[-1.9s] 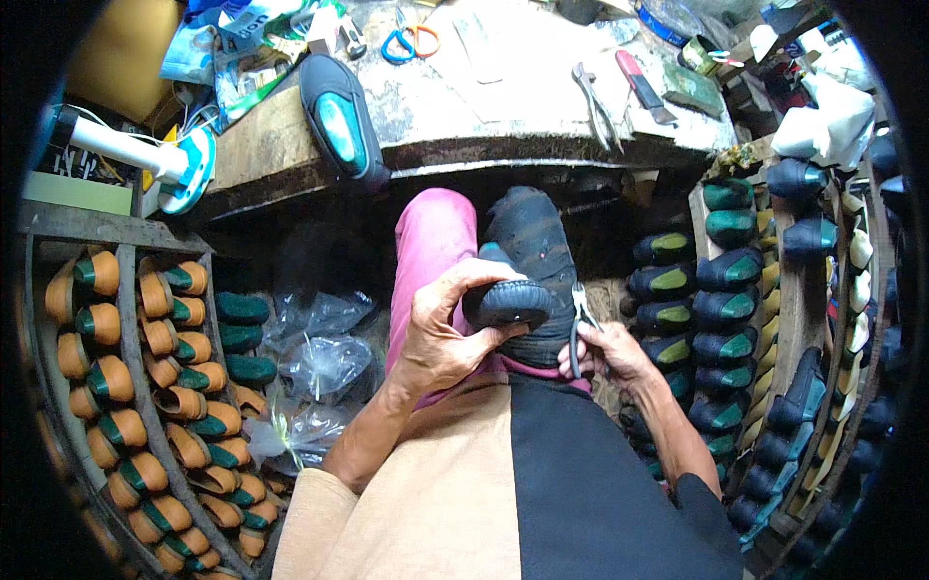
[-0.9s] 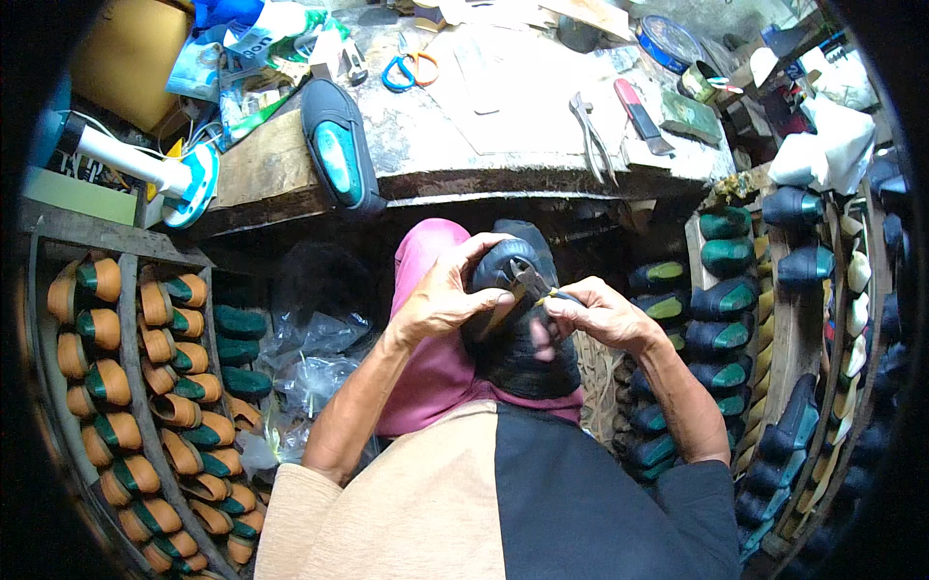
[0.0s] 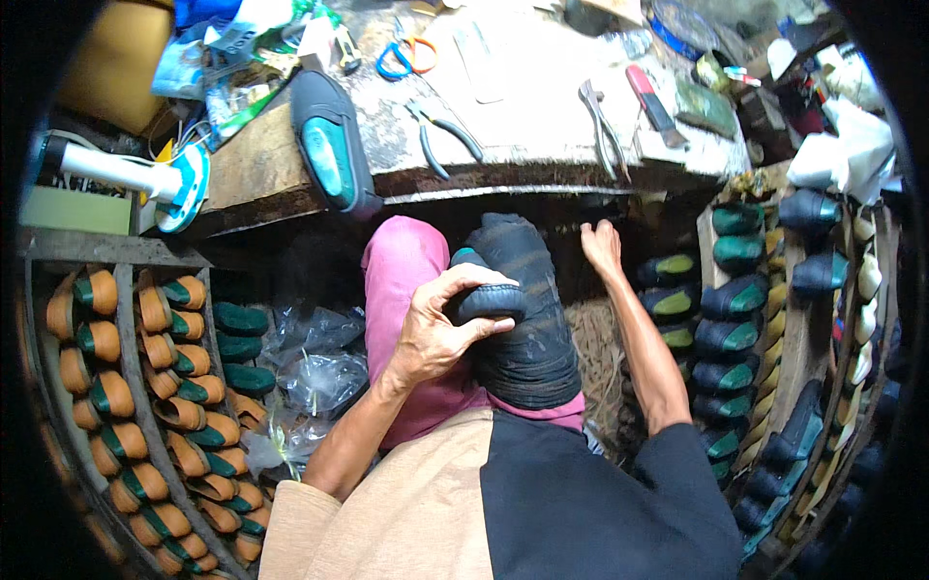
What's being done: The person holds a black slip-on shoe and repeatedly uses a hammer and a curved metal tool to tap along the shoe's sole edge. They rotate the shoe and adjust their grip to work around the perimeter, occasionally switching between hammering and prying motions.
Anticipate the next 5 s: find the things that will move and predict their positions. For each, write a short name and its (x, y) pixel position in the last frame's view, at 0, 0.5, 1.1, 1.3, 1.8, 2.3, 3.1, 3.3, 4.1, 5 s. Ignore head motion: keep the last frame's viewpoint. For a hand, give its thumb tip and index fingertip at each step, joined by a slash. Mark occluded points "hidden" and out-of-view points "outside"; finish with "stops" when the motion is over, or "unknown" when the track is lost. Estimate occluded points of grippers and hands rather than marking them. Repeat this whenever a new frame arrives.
black slip-on shoe on a green last: (485, 296) (514, 300) (493, 255) (508, 273) (508, 312) (514, 316) (509, 298) (533, 307) (537, 309) (496, 307)
wooden-handled cobbler's hammer: hidden hidden (586, 312) (610, 311) (673, 308) (597, 326) (664, 323) (644, 279) (615, 298) (589, 348)
left hand: (511, 327)/(507, 288) (537, 334)/(542, 290) (514, 247)/(504, 204) (530, 279)/(525, 242) (524, 344)/(531, 303) (530, 351)/(541, 310) (557, 348)/(561, 316) (561, 345)/(563, 313) (555, 339)/(559, 303) (503, 354)/(512, 307)
right hand: (582, 223)/(589, 235) (537, 202)/(545, 211) (579, 333)/(581, 337) (607, 330)/(597, 319) (672, 334)/(629, 327) (602, 342)/(587, 323) (646, 326)/(646, 315) (641, 300)/(656, 297) (610, 325)/(617, 326) (597, 363)/(592, 354)

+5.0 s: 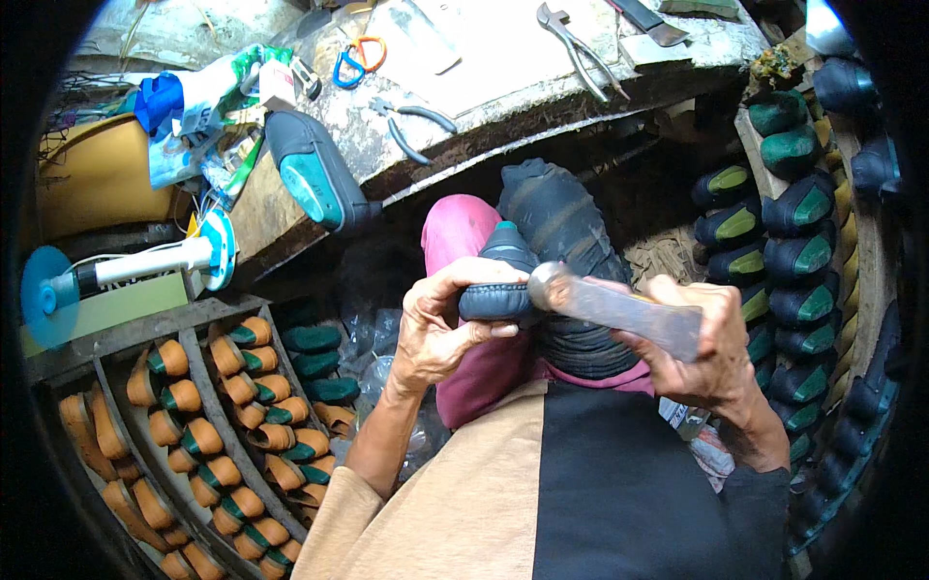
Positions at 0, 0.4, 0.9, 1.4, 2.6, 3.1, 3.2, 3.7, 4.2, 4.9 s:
black slip-on shoe on a green last: (496, 287) (515, 287) (542, 286) (518, 229) (546, 269) (517, 294) (520, 296) (508, 290) (509, 288) (522, 319)
wooden-handled cobbler's hammer: (617, 310) (672, 295) (652, 245) (658, 280) (714, 203) (624, 192) hidden hidden hidden hidden
left hand: (517, 335)/(512, 284) (535, 331)/(534, 282) (570, 323)/(568, 272) (559, 244)/(527, 203) (562, 283)/(519, 217) (510, 260)/(498, 223) (507, 262)/(499, 225) (487, 253)/(477, 221) (499, 301)/(484, 250) (447, 286)/(448, 219)
right hand: (626, 327)/(623, 316) (639, 328)/(633, 312) (647, 291)/(670, 269) (665, 296)/(658, 324) (697, 243)/(682, 265) (629, 198)/(634, 199) (615, 174)/(619, 168) (621, 221)/(619, 206) (520, 374)/(560, 281) (583, 302)/(529, 317)

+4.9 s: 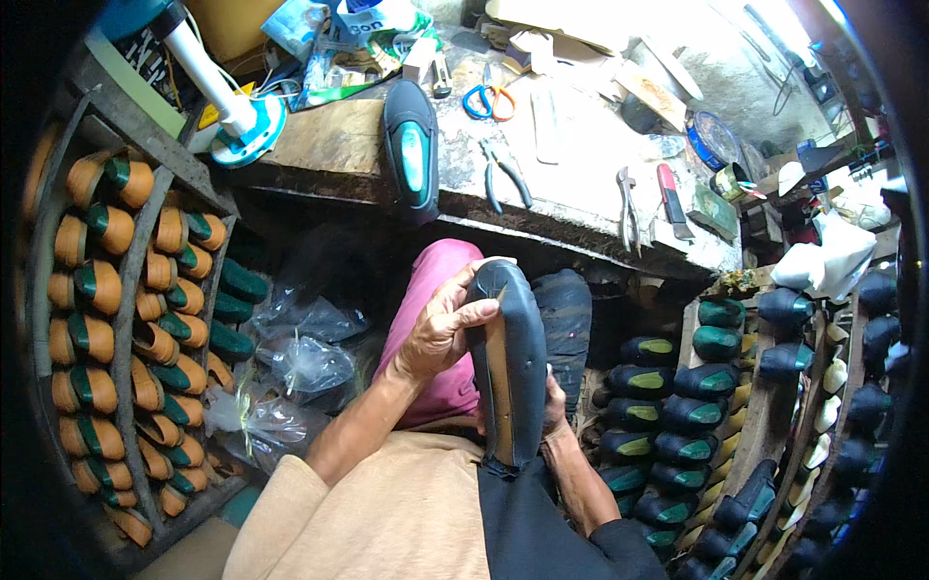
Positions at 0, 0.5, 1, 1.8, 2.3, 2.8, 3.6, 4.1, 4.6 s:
black slip-on shoe on a green last: (508, 360) (503, 357) (494, 390) (506, 309) (509, 315) (512, 317) (517, 324) (531, 321) (528, 330)
curved metal lasting pincers: (629, 209) (629, 209) (633, 214) (523, 371) (534, 345) (544, 350) (552, 369) (521, 370) (516, 388)
left hand: (495, 303)/(509, 260) (513, 399)/(518, 310) (494, 464)/(505, 373) (511, 298)/(535, 250) (511, 302)/(538, 252) (523, 289)/(530, 275) (531, 308)/(534, 291) (538, 318)/(543, 299) (554, 337)/(547, 327)
right hand: (547, 370)/(493, 366) (616, 224)/(637, 219) (621, 215)/(642, 205) (510, 387)/(494, 385) (525, 365)/(513, 371) (537, 381)/(536, 390) (538, 382)/(535, 419) (504, 386)/(498, 408) (498, 403)/(500, 422)

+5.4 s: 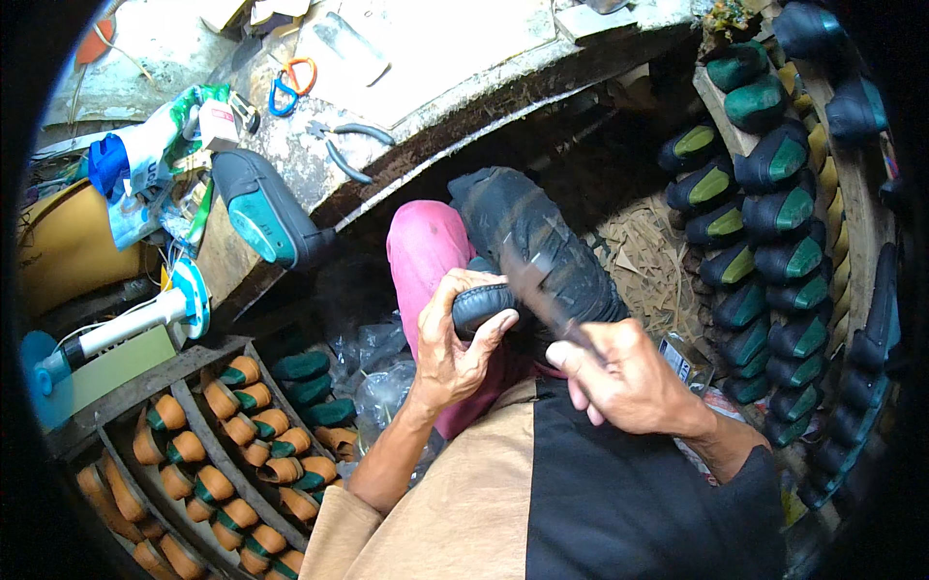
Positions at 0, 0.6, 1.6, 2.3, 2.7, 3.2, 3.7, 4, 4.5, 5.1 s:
black slip-on shoe on a green last: (483, 307) (506, 281) (479, 266) (486, 255) (480, 258) (478, 261) (475, 265) (462, 274) (471, 324) (492, 315)
curved metal lasting pincers: (549, 307) (554, 239) (424, 23) (535, 170) (519, 189) (520, 227) (504, 239) (531, 256) (539, 352) (542, 348)
left hand: (515, 311)/(495, 289) (528, 273)/(505, 256) (490, 220)/(476, 219) (505, 228)/(485, 219) (496, 226)/(481, 218) (489, 228)/(474, 221) (490, 237)/(474, 224) (478, 260)/(462, 242) (504, 345)/(477, 317) (528, 334)/(505, 300)
right hand: (553, 347)/(574, 382) (575, 279)/(607, 288) (444, 47)/(459, 39) (501, 211)/(502, 209) (489, 223)/(493, 216) (519, 283)/(511, 205) (516, 287)/(515, 214) (535, 316)/(538, 220) (554, 398)/(526, 310) (580, 398)/(579, 305)

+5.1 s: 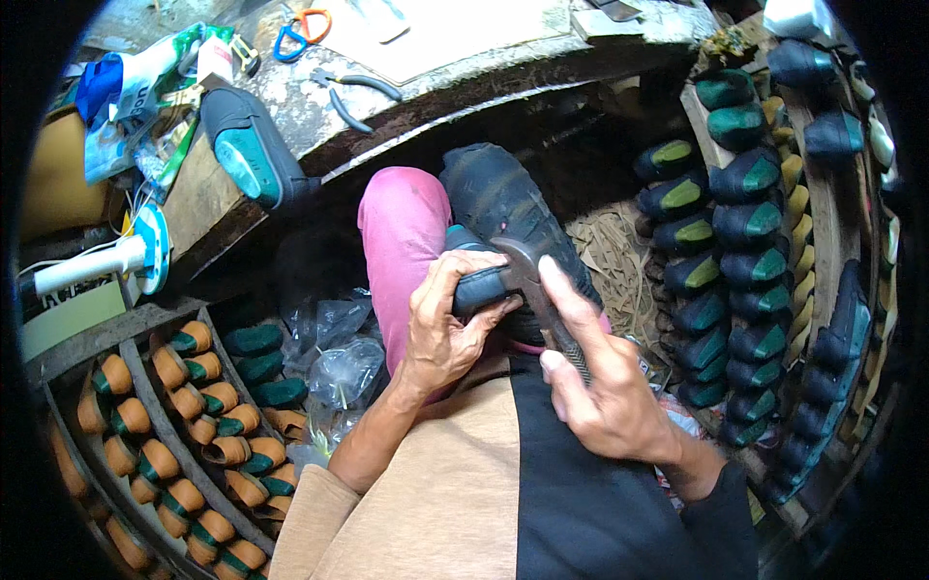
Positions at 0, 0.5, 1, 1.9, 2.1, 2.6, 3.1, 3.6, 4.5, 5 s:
black slip-on shoe on a green last: (479, 278) (488, 277) (460, 220) (491, 242) (490, 242) (482, 246) (502, 264) (513, 239) (477, 231) (491, 241)
curved metal lasting pincers: (540, 304) (541, 295) (568, 289) (555, 243) (556, 241) (552, 274) (628, 320) (557, 181) outside (508, 96)
left hand: (513, 301)/(495, 263) (523, 301)/(505, 264) (485, 178)/(452, 142) (507, 257)/(490, 180) (503, 261)/(491, 183) (499, 239)/(509, 201) (550, 252)/(540, 218) (547, 224)/(532, 196) (491, 187)/(491, 165) (505, 188)/(503, 165)
right hand: (575, 359)/(580, 262) (581, 343)/(568, 252) (578, 329)/(590, 306) (564, 285)/(571, 299) (569, 288)/(599, 303) (559, 308)/(581, 304) (623, 345)/(633, 373) (575, 200)/(617, 197) (467, 7)/outside (493, 144)/(508, 156)

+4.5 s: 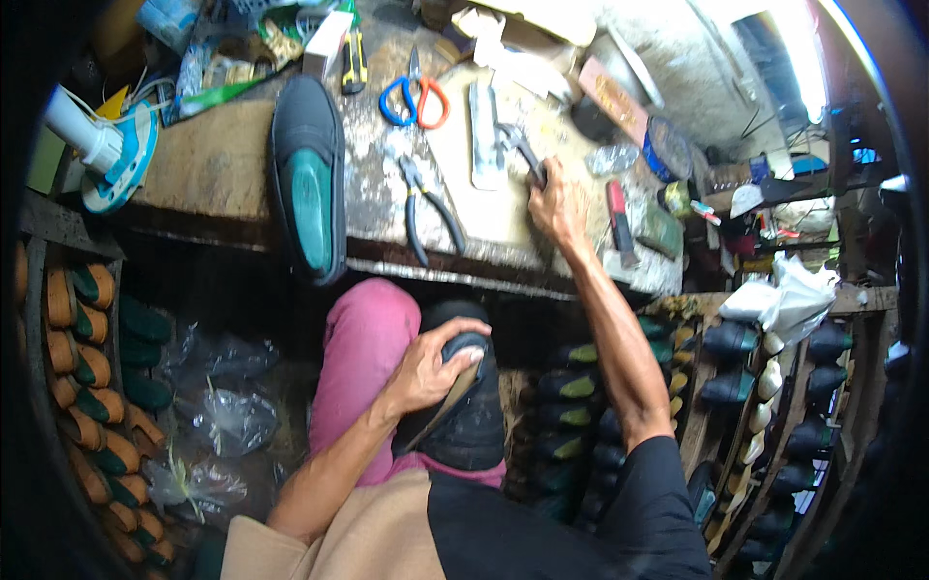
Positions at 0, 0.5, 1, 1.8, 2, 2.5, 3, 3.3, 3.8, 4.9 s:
black slip-on shoe on a green last: (450, 380) (456, 392) (464, 390) (455, 396) (450, 398) (444, 404) (417, 397) (393, 406) (404, 405) (396, 407)
curved metal lasting pincers: (527, 154) (538, 301) (537, 327) (525, 357) (530, 393) (493, 383) (511, 410) (499, 434) (504, 438) (494, 449)
left hand: (480, 353)/(485, 334) (489, 359)/(493, 339) (500, 368)/(499, 346) (494, 362)/(497, 338) (490, 362)/(493, 339) (487, 368)/(493, 339) (415, 381)/(400, 323) (358, 412)/(346, 375) (365, 402)/(358, 370) (367, 419)/(337, 393)
right hand: (534, 186)/(542, 176) (508, 329)/(509, 341) (504, 344)/(506, 353) (508, 396)/(514, 380) (513, 426)/(546, 384) (498, 422)/(515, 380) (504, 444)/(518, 423) (497, 463)/(513, 449) (500, 469)/(518, 466) (501, 472)/(516, 476)

